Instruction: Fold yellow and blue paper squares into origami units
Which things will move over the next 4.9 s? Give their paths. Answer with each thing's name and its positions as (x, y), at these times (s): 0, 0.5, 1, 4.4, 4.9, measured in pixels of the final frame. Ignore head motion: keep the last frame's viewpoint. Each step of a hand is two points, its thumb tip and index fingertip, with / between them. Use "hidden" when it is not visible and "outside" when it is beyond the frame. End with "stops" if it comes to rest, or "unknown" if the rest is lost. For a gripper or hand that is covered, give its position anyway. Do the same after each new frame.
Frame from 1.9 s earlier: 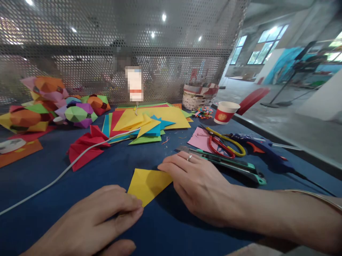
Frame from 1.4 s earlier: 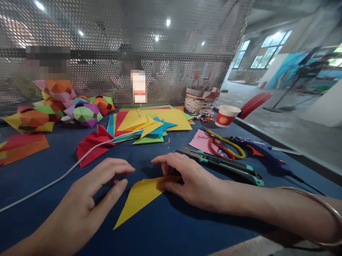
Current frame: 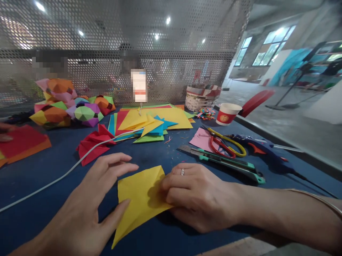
yellow paper square: (140, 198) (147, 196) (146, 196) (150, 191) (150, 192)
right hand: (170, 202)/(173, 212) (170, 212)/(177, 221) (160, 188)/(175, 192) (156, 192)/(167, 176) (157, 191)/(169, 184)

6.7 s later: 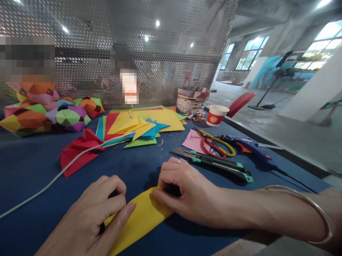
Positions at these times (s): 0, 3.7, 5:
yellow paper square: (141, 216) (133, 223) (130, 224)
left hand: (130, 204)/(118, 225) (92, 206)/(117, 225) (131, 235)/(149, 190)
right hand: (154, 191)/(166, 198) (135, 239)/(132, 196) (139, 202)/(137, 213)

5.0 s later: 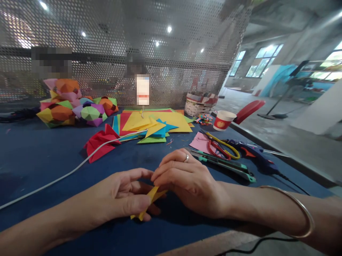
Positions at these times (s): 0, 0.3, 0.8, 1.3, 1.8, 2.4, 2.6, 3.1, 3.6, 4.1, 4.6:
yellow paper square: (151, 197) (151, 212) (143, 200) (146, 181) (147, 182) (152, 179) (153, 190) (152, 188) (153, 187) (154, 186) (159, 186)
left hand: (155, 200)/(162, 177) (153, 206)/(163, 178) (153, 205)/(167, 172) (148, 190)/(151, 160) (144, 186)/(139, 156) (133, 197)/(148, 197) (138, 205)/(145, 216) (138, 187)/(136, 186) (138, 177)/(132, 188) (138, 177)/(131, 189) (142, 198)/(161, 195)
right hand: (159, 181)/(157, 189) (166, 185)/(151, 194) (165, 202)/(148, 200) (169, 182)/(164, 187) (164, 190)/(162, 192) (169, 192)/(169, 197) (168, 210)/(175, 210) (162, 183)/(171, 186) (166, 180)/(174, 184) (166, 179)/(174, 183) (169, 180)/(174, 183)

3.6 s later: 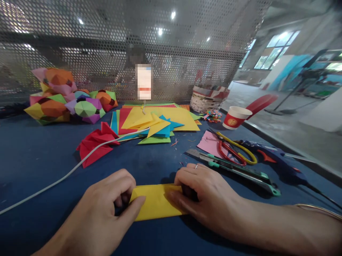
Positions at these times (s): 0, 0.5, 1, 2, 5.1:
left hand: (138, 190)/(130, 204) (137, 190)/(129, 206) (142, 215)/(165, 213) (155, 225)/(158, 224) unknown
right hand: (171, 191)/(181, 197) (171, 190)/(181, 196) (175, 191)/(181, 196) (181, 204)/(171, 214) (197, 227)/(173, 230)

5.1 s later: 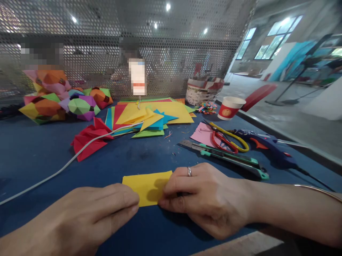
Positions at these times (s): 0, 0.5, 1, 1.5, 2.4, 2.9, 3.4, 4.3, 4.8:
right hand: (183, 208)/(161, 211) (184, 207)/(162, 213) (182, 198)/(164, 202) (157, 216)/(154, 180) (160, 189)/(158, 199) (173, 185)/(160, 197) (166, 212)/(159, 214) (152, 199)/(167, 192) (152, 198)/(165, 191)

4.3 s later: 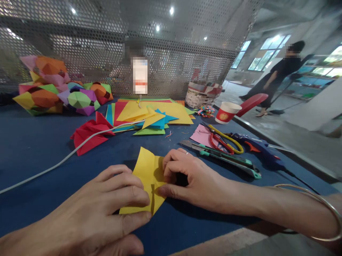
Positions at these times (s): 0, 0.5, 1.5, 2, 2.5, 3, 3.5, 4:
left hand: (144, 236)/(154, 223) (144, 234)/(154, 223) (150, 245)/(170, 208) (146, 234)/(170, 213) (120, 195)/(150, 195) (137, 196)/(144, 206) (152, 186)/(146, 197) (148, 185)/(147, 195)
right hand: (155, 194)/(169, 188) (154, 193)/(167, 186) (154, 196)/(167, 185) (170, 180)/(169, 169) (177, 177)/(167, 188) (179, 201)/(157, 219) (177, 204)/(156, 219) (180, 204)/(158, 218)

